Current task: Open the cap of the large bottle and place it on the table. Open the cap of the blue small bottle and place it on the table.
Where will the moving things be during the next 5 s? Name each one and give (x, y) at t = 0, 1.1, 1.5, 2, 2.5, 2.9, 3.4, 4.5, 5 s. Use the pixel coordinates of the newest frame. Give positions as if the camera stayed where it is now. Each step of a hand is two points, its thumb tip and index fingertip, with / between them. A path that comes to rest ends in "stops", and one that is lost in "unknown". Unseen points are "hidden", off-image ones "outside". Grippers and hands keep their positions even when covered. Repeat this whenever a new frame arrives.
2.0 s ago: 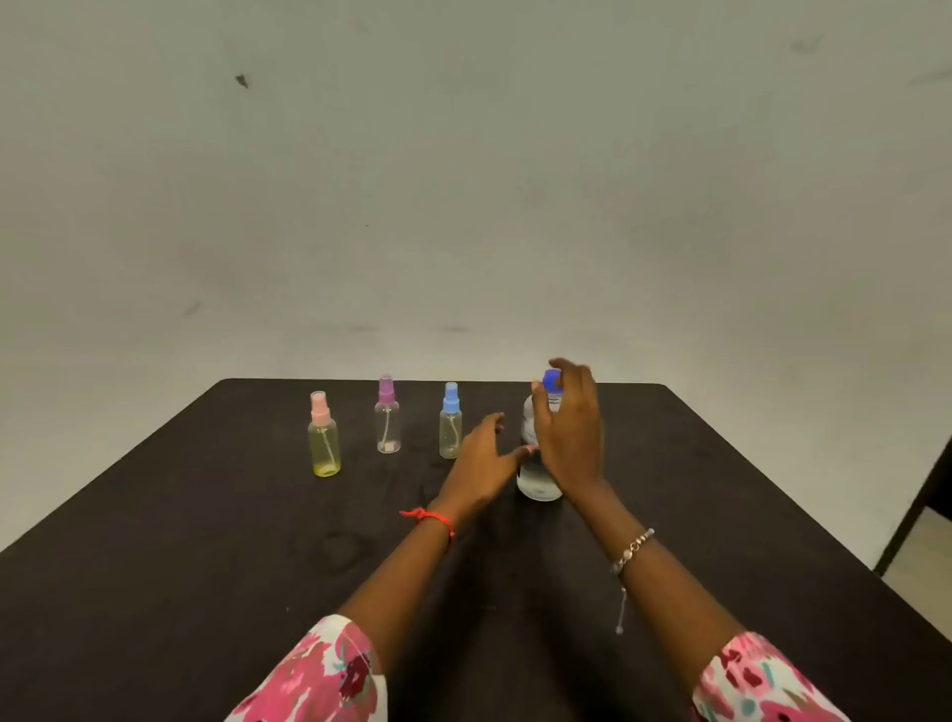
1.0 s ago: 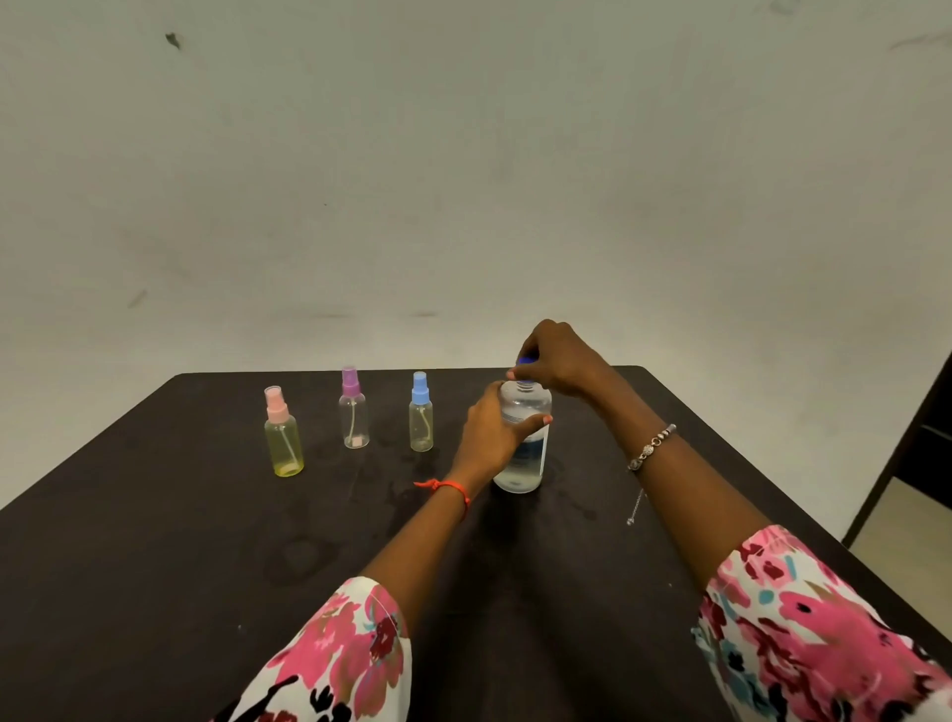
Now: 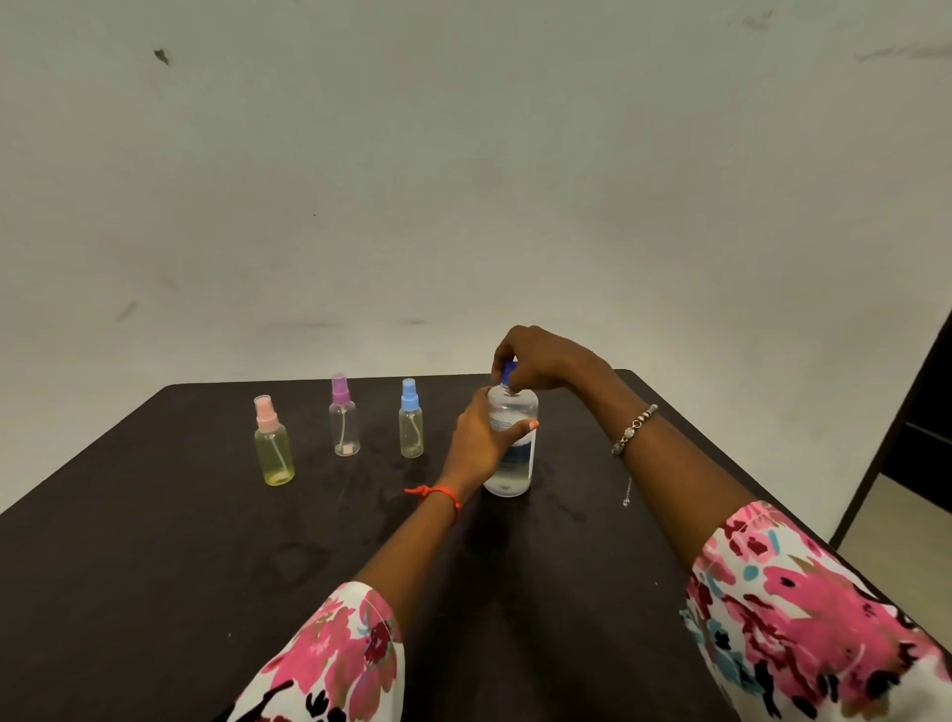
dark blue screw cap: (510, 371) (570, 482) stops
small clear bottle for blue sprayer: (411, 433) (411, 433) (411, 433) (411, 433) (402, 437) (413, 442) (405, 446) (367, 464) (354, 459)
light blue spray cap with tube: (409, 395) (409, 395) (409, 395) (409, 395) (408, 397) (410, 397) (415, 395) (431, 415) (452, 497)
left hand: (537, 416)/(500, 384) (535, 423)/(473, 384) (503, 439)/(450, 403) (417, 449)/(378, 421) (416, 441)/(398, 417) (423, 437)/(418, 419) (417, 444)/(404, 422) (373, 472)/(360, 449) (366, 463)/(350, 448)
right hand: (502, 384)/(495, 376) (569, 496)/(574, 461) (563, 416)/(581, 388) (409, 389)/(429, 366) (396, 412)/(408, 414) (398, 410)/(412, 416) (393, 414)/(411, 414) (427, 429)/(419, 416) (439, 509)/(456, 489)

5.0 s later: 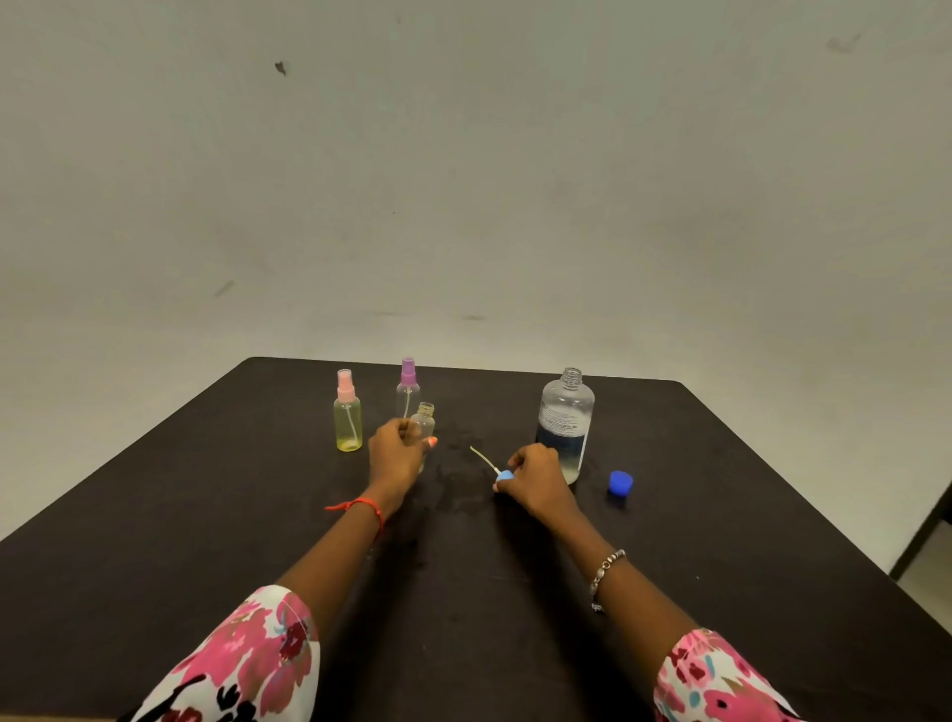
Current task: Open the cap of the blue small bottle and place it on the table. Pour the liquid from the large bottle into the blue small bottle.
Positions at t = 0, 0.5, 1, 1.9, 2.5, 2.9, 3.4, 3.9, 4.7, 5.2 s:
large clear plastic bottle: (564, 427) (564, 427) (562, 428) (565, 357) (546, 351) stops
small clear bottle for blue sprayer: (421, 433) (449, 440) (452, 444) (477, 395) (459, 394) (461, 397) (462, 400) (463, 403) stops
light blue spray cap with tube: (506, 478) (493, 492) stops
left hand: (431, 438)/(417, 424) (462, 437)/(450, 427) (465, 438)/(456, 431) (490, 393)/(470, 370) (475, 391)/(456, 367) (475, 396)/(452, 370) (476, 398)/(453, 372) (478, 402)/(456, 376) stops
right hand: (492, 488)/(508, 473) (542, 415)/(581, 411) (535, 428)/(580, 407) (537, 391)/(552, 323) (523, 386)/(524, 313) stops

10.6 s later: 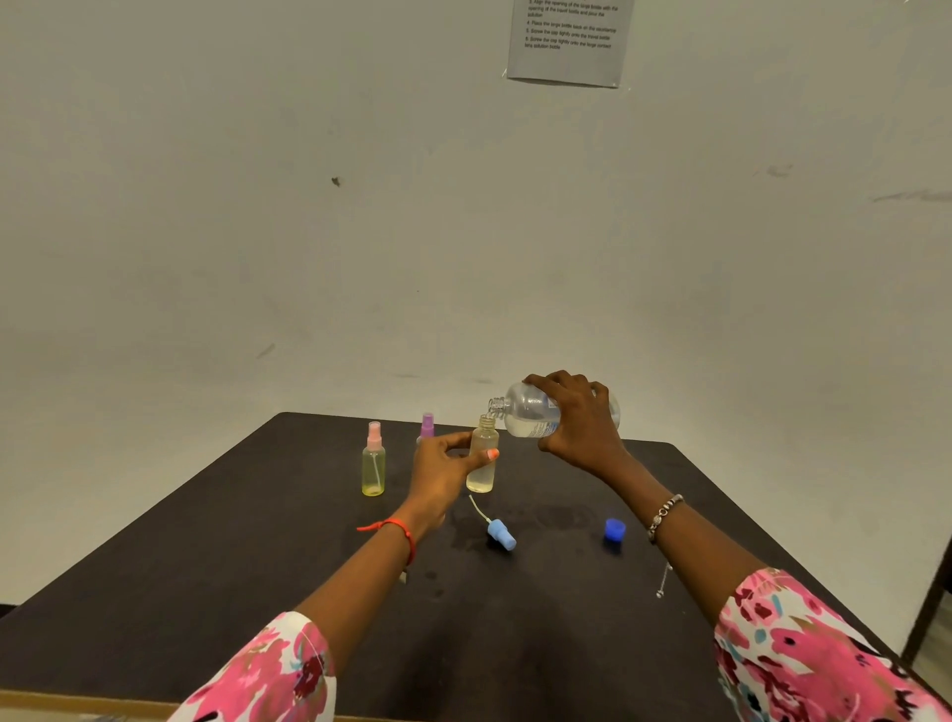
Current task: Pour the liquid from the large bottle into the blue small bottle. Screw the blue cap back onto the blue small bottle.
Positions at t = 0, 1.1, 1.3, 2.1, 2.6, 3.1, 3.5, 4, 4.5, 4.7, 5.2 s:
large clear plastic bottle: (553, 409) (548, 460) (545, 470) stops
small clear bottle for blue sprayer: (482, 456) (472, 466) (469, 467) (465, 464) (473, 458) (481, 459) stops
light blue spray cap with tube: (501, 534) (501, 534) (501, 534) (499, 517) (535, 382) (529, 370) (494, 406) stops
left hand: (497, 451)/(484, 434) (481, 465)/(471, 452) (478, 467)/(468, 454) (475, 462)/(463, 448) (483, 454)/(468, 439) (493, 455)/(478, 438) (501, 449)/(487, 433) stops
right hand: (536, 437)/(530, 381) (530, 468)/(549, 436) (527, 475)/(548, 444) (495, 514)/(505, 513) (533, 374)/(536, 389) (519, 371)/(523, 385) (484, 407)/(496, 408) (471, 410)/(502, 419) (475, 410)/(498, 419) (484, 417)/(484, 403) (481, 414)/(492, 420)

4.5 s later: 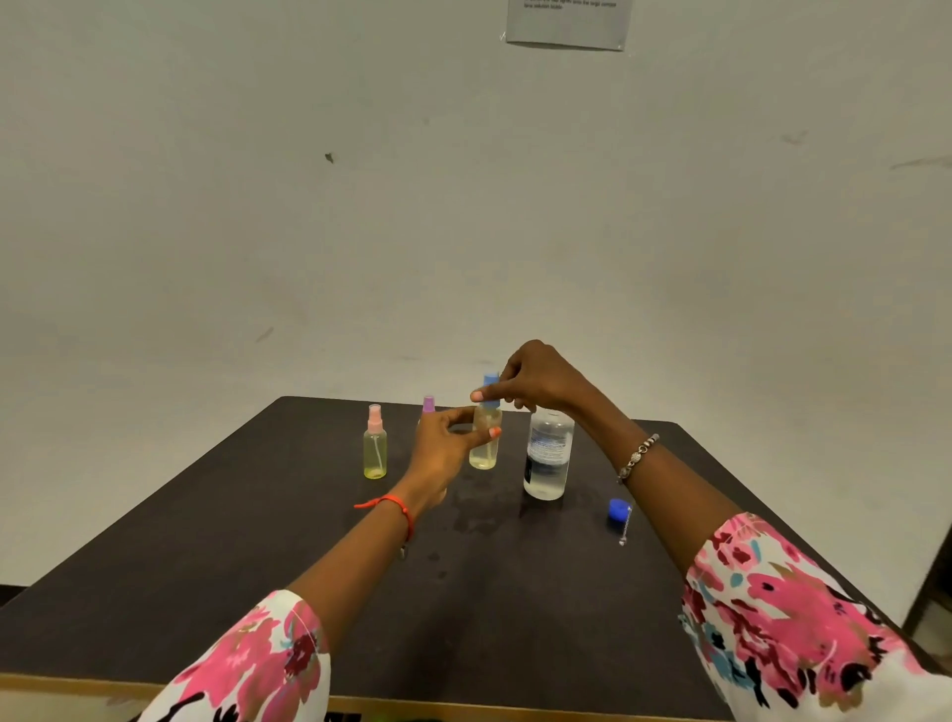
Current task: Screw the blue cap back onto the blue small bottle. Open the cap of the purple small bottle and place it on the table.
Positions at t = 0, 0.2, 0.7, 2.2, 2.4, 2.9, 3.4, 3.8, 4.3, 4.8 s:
small clear bottle for blue sprayer: (485, 436) (484, 436) (486, 436) (481, 431) (474, 435) (486, 445) (482, 456) stops
light blue spray cap with tube: (489, 390) (487, 387) (493, 387) (487, 382) (478, 390) (491, 411) (488, 422) stops
small clear bottle for purple sprayer: (426, 426) (426, 426) (426, 426) (426, 426) (426, 426) (426, 426) (426, 426) (426, 426) (441, 438) (460, 442)
purple spray cap with tube: (428, 405) (428, 405) (428, 405) (428, 405) (428, 405) (428, 405) (428, 405) (428, 405) (442, 410) (467, 405)
left hand: (495, 424)/(482, 410) (496, 426)/(482, 409) (500, 425)/(487, 407) (496, 420)/(485, 404) (488, 423)/(481, 408) (464, 462)/(435, 437) (450, 468)/(425, 452) (452, 448)/(402, 423) (449, 441)/(431, 420) (473, 444)/(465, 428)
right hand: (476, 390)/(499, 399) (484, 397)/(484, 383) (481, 395)/(493, 400) (469, 395)/(497, 409) (461, 410)/(477, 410) (479, 433)/(487, 428) (479, 445)/(492, 433) (466, 413)/(485, 375) (466, 414)/(466, 394) (455, 421)/(468, 427)

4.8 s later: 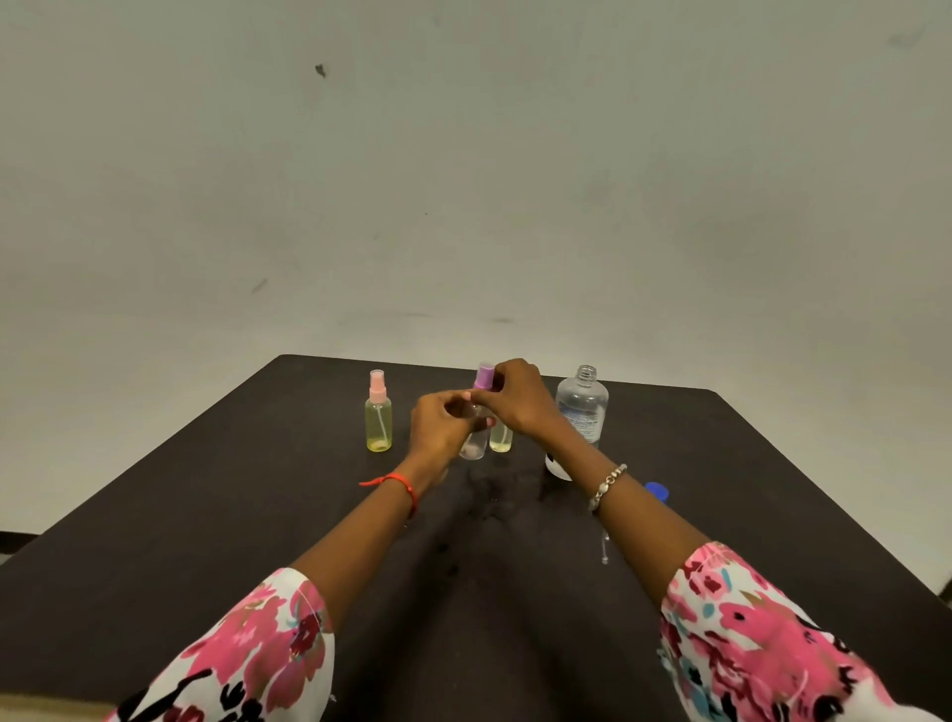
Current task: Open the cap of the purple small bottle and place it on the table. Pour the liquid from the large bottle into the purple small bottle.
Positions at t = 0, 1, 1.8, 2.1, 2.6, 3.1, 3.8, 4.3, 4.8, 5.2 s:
large clear plastic bottle: (577, 423) (577, 423) (577, 423) (577, 423) (577, 423) (577, 423) (577, 423) (576, 425) (580, 385) (570, 350)
small clear bottle for purple sprayer: (476, 427) (492, 448) (481, 455) (468, 460) (442, 460) (463, 463) (469, 466) (476, 451) (486, 420) (490, 406)
purple spray cap with tube: (485, 378) (511, 386) (506, 394) (526, 386) (537, 460) (533, 491) (535, 501) stops
left hand: (490, 420)/(480, 400) (508, 437)/(500, 411) (501, 446)/(492, 417) (484, 454)/(474, 426) (459, 448)/(446, 428) (476, 452)/(466, 431) (483, 456)/(474, 436) (491, 444)/(475, 417) (500, 412)/(485, 389) (506, 395)/(490, 371)
right hand: (469, 393)/(485, 401) (485, 400)/(496, 393) (498, 413)/(493, 405) (523, 385)/(511, 382) (522, 458)/(518, 465) (505, 490)/(512, 483) (528, 458)/(543, 449) (547, 418)/(589, 399) (551, 395)/(582, 338) (547, 386)/(557, 315)

